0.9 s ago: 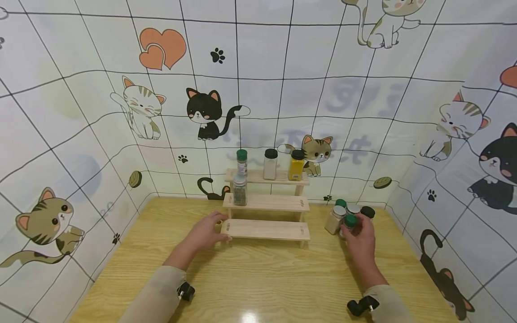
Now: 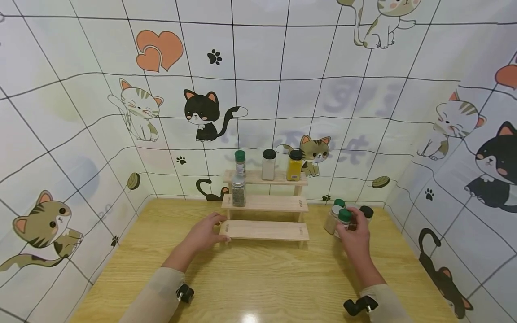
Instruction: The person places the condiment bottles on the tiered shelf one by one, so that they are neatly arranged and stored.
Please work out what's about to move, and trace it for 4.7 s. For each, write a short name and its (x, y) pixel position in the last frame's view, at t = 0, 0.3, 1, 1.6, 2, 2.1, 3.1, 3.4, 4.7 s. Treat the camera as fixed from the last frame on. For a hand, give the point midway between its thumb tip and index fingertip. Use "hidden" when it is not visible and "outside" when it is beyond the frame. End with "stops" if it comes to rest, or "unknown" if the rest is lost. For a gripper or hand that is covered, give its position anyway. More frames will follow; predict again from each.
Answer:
small green-capped spice bottle: (343, 223) (338, 218) (315, 204) (293, 195) (281, 193) (279, 192) (268, 193) stops
right hand: (346, 216) (340, 211) (317, 197) (294, 188) (283, 185) (281, 185) (268, 186) (268, 186) (330, 205)

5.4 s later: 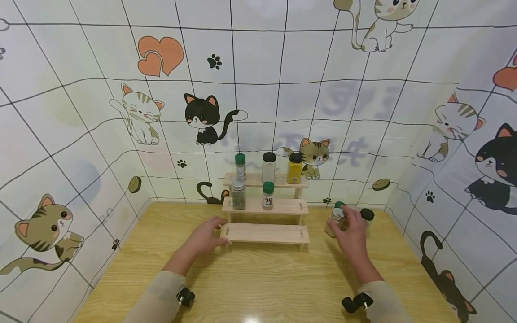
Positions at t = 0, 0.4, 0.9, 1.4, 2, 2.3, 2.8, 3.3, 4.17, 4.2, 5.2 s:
silver-lidded jar of beige powder: (334, 222) (333, 222) (330, 224) (326, 226) (328, 216) (325, 209) (316, 199) (300, 195) (294, 196) stops
right hand: (338, 214) (334, 218) (333, 221) (330, 223) (330, 212) (328, 204) (319, 193) (303, 189) (296, 191) (296, 191) (303, 190)

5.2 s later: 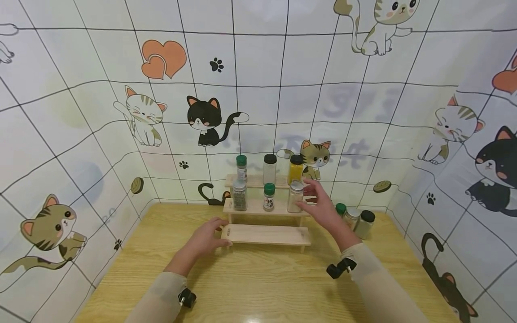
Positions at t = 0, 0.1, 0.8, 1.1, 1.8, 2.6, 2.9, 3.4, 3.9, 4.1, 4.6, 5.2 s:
black-lidded jar of pale powder: (364, 224) (364, 224) (364, 224) (364, 224) (364, 224) (364, 224) (364, 226) (361, 229) (348, 230) (338, 231) (316, 229) (293, 226)
right hand: (303, 192) (306, 193) (335, 200) (352, 202) (373, 210) (368, 214) (369, 216) (368, 219) (352, 221) (341, 221) (319, 220) (295, 217)

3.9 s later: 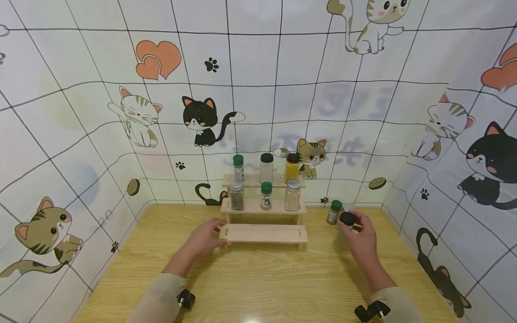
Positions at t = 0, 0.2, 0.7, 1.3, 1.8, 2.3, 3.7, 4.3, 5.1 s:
black-lidded jar of pale powder: (344, 227) (335, 228) (313, 226) (290, 224) (268, 224) (247, 223) (235, 223) stops
right hand: (348, 218) (337, 218) (316, 217) (292, 215) (267, 214) (246, 212) (240, 217) (270, 228) (347, 217)

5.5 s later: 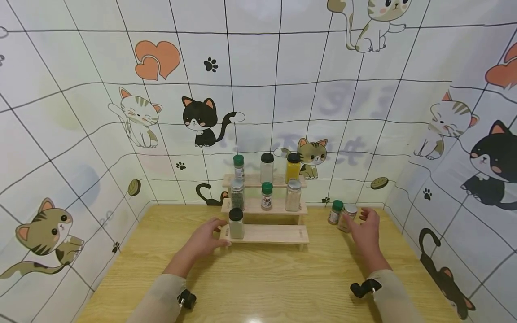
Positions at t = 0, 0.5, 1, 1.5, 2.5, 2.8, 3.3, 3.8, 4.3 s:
silver-lidded jar with orange label: (347, 218) (347, 219) (349, 222) (346, 223) (321, 223) (310, 223) (291, 223) (274, 224) (265, 224)
right hand: (357, 211) (353, 209) (354, 211) (351, 212) (323, 214) (312, 214) (292, 214) (274, 215) (266, 214)

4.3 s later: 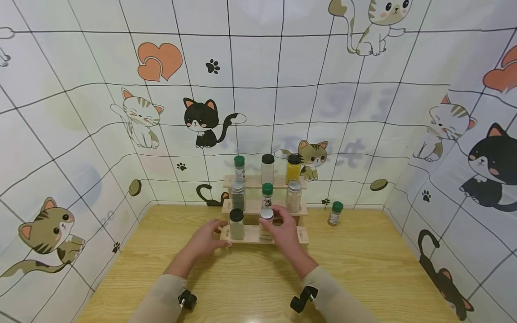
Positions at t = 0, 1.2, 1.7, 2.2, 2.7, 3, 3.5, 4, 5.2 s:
small green-capped spice bottle: (335, 214) (335, 214) (335, 214) (335, 214) (335, 214) (335, 214) (335, 214) (333, 216) (318, 222)
right hand: (266, 215) (269, 216) (303, 215) (337, 208) (345, 206) (344, 206) (340, 206) (337, 209) (319, 215)

